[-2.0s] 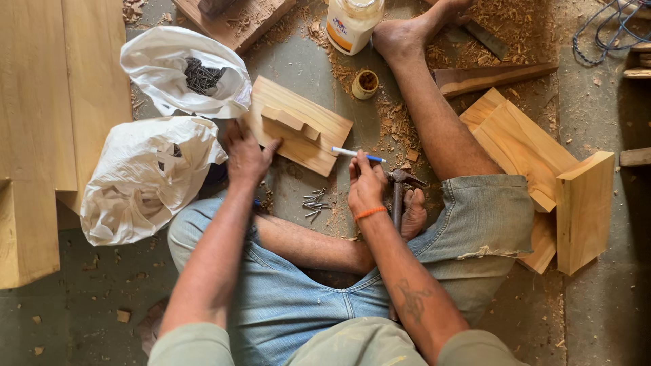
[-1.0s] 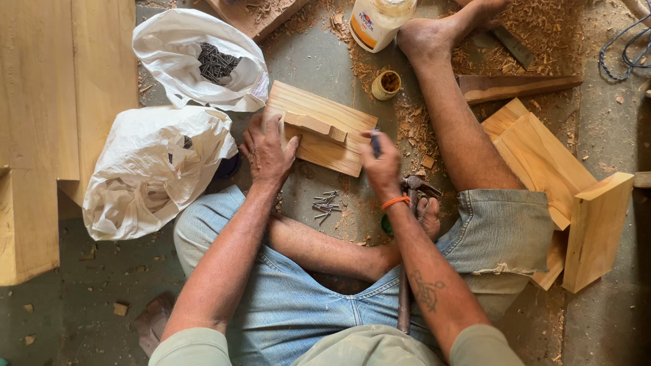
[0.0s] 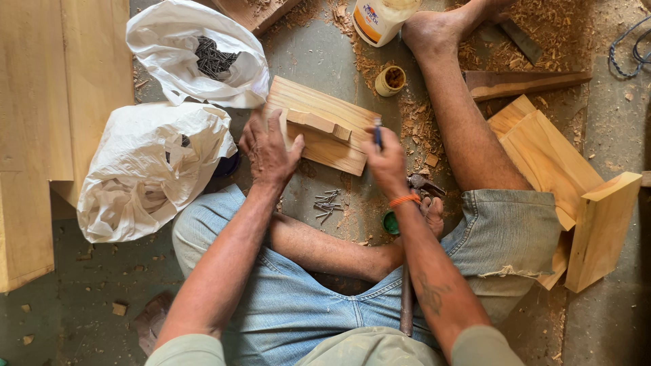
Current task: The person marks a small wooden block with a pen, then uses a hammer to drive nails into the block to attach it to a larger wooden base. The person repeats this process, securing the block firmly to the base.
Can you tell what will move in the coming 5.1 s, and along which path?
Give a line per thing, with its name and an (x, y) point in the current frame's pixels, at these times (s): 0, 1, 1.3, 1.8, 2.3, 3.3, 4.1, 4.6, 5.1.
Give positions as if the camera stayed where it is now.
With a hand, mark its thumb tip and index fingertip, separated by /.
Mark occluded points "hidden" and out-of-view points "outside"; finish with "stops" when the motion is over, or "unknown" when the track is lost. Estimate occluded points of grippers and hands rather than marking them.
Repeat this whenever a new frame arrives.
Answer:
blue and white pen: (377, 134) (376, 148) (376, 149) (391, 130) (257, 106) (265, 111) (386, 153) stops
left hand: (300, 138)/(275, 108) (329, 160)/(330, 128) (327, 159)/(329, 129) (324, 160)/(326, 130) (324, 156)/(324, 126) (326, 154)/(324, 127) (328, 155)/(330, 130) stops
right hand: (367, 141)/(368, 134) (382, 149)/(385, 150) (383, 149)/(385, 151) (389, 126)/(395, 124) (254, 108)/(253, 103) (263, 112)/(260, 108) (393, 155)/(394, 156) stops

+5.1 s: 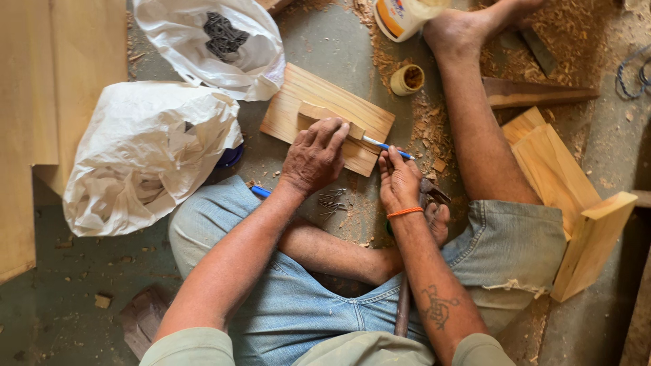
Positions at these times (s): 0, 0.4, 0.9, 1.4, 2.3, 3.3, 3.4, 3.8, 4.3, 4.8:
blue and white pen: (388, 147) (389, 148) (302, 83) (272, 88) (271, 55) (363, 162) (369, 158) (386, 116) (348, 90) (338, 89)
small shaped wooden block: (332, 119) (331, 118) (336, 116) (325, 111) (330, 114) (316, 110) stops
left hand: (337, 152)/(346, 123) (338, 153)/(344, 123) (342, 148)/(350, 121) (340, 141)/(345, 117) (342, 146)/(347, 121) (296, 93)/(269, 79) (304, 93)/(269, 78) (317, 111)/(290, 79) (319, 112)/(302, 86) (318, 111)/(300, 84)
right hand: (395, 148)/(397, 150) (396, 151)/(398, 153) (307, 88)/(310, 78) (272, 92)/(267, 87) (269, 45)/(239, 4) (352, 159)/(359, 144) (354, 164)/(362, 141) (367, 112)/(358, 107) (335, 86)/(331, 81) (328, 88)/(326, 75)

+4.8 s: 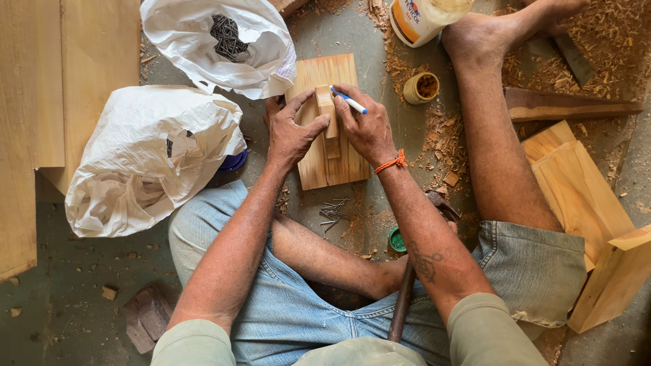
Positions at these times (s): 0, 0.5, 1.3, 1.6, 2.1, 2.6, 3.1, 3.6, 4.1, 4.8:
blue and white pen: (348, 100) (350, 103) (355, 171) (349, 183) (342, 187) (322, 171) (325, 204) (387, 181) stops
small shaped wooden block: (328, 120) (330, 119) (326, 114) (326, 117) (330, 117) (328, 116) (331, 118) (321, 121) (336, 110) (334, 103)
left hand: (328, 121)/(312, 92) (330, 123)/(313, 91) (328, 120)/(296, 82) (328, 120)/(294, 81) (330, 121)/(293, 79) (331, 121)/(290, 76) (331, 120)/(289, 76) (339, 123)/(301, 104) (321, 107)/(324, 104) (320, 102)/(340, 85)
right hand: (337, 98)/(337, 85) (339, 101)/(337, 86) (347, 171)/(344, 159) (339, 180)/(336, 167) (338, 185)/(332, 174) (330, 174)/(320, 167) (339, 206)/(327, 192) (404, 178)/(392, 162) (430, 36)/outside (372, 127)/(347, 84)

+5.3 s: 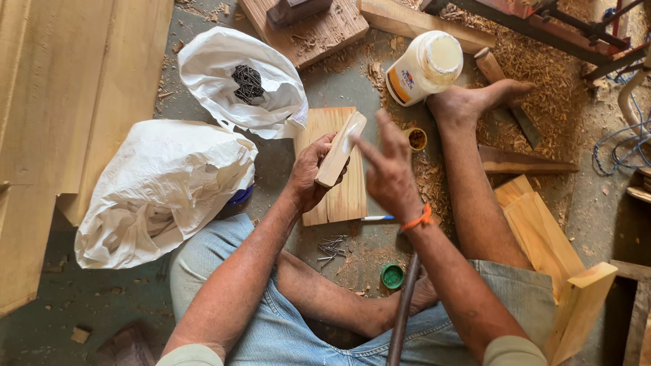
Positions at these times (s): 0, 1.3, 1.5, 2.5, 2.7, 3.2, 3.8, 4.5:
small shaped wooden block: (341, 149) (332, 145) (330, 144) (317, 137) (323, 141) (319, 140) (330, 144) (333, 144)
left hand: (329, 145)/(346, 133) (316, 142)/(331, 128) (315, 141)/(328, 127) (302, 140)/(313, 128) (314, 143)/(328, 132) (313, 143)/(323, 136) (320, 142)/(333, 130) (324, 142)/(340, 132)
right hand: (377, 156)/(354, 132) (354, 182)/(323, 169) (353, 176)/(324, 165) (378, 164)/(355, 130) (347, 175)/(333, 130) (445, 124)/(437, 103) (433, 92)/(446, 63) (374, 160)/(343, 133)

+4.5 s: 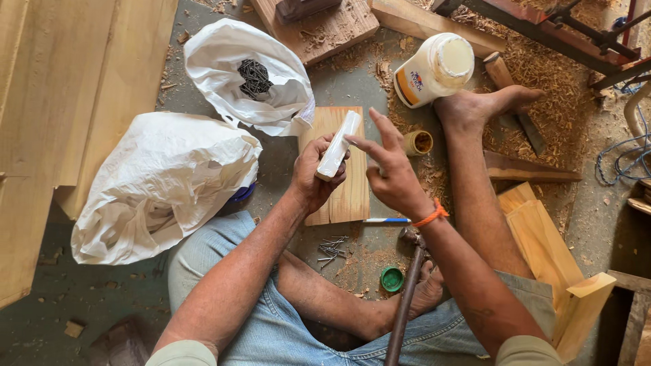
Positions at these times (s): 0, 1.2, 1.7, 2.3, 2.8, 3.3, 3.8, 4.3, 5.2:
small shaped wooden block: (338, 145) (344, 150) (342, 148) (344, 148) (341, 151) (314, 130) (312, 129) (317, 133) (330, 134)
left hand: (328, 143)/(345, 134) (333, 147)/(348, 137) (334, 145)/(349, 135) (331, 145)/(348, 136) (331, 146)/(345, 136) (305, 128)/(317, 113) (303, 131)/(313, 113) (307, 133)/(320, 113) (322, 137)/(318, 113)
right hand: (378, 164)/(349, 136) (385, 141)/(354, 133) (399, 131)/(376, 100) (396, 136)/(371, 110) (397, 128)/(375, 94) (424, 143)/(451, 112) (433, 99)/(448, 79) (422, 96)/(487, 60) (416, 158)/(437, 131)

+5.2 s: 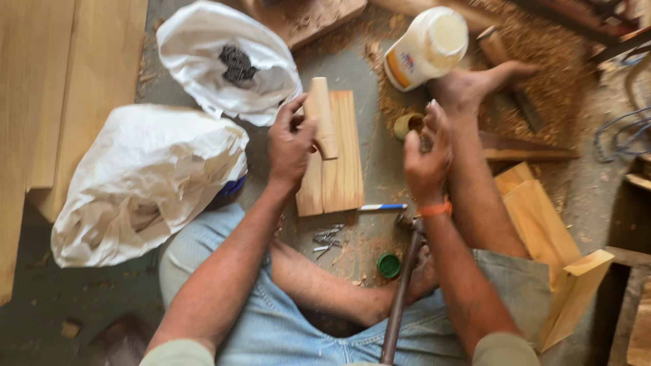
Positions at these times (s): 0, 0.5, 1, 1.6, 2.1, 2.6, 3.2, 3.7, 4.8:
small shaped wooden block: (322, 118) (321, 140) (319, 142) (323, 149) stops
claw hammer with dark handle: (402, 288) (402, 288) (402, 288) (402, 288) (412, 318) (410, 315) (405, 314) (405, 290) (439, 181)
small metal nail: hidden hidden hidden hidden hidden hidden (296, 202) (320, 153) (329, 110)
left hand: (313, 120)/(308, 97) (330, 145)/(314, 126) (332, 149)/(316, 132) (327, 144)/(315, 134) (314, 224)/(307, 221) (309, 216)/(305, 216) (302, 203)/(303, 198) (317, 158)/(320, 149) (326, 112)/(328, 106)
right hand: (412, 138)/(431, 109) (318, 184)/(359, 153) (318, 185)/(355, 156) (338, 194)/(368, 161) (401, 225)/(393, 229) (384, 226)/(383, 222) (382, 232)/(397, 233) (398, 236)/(401, 228) (418, 159)/(441, 118)

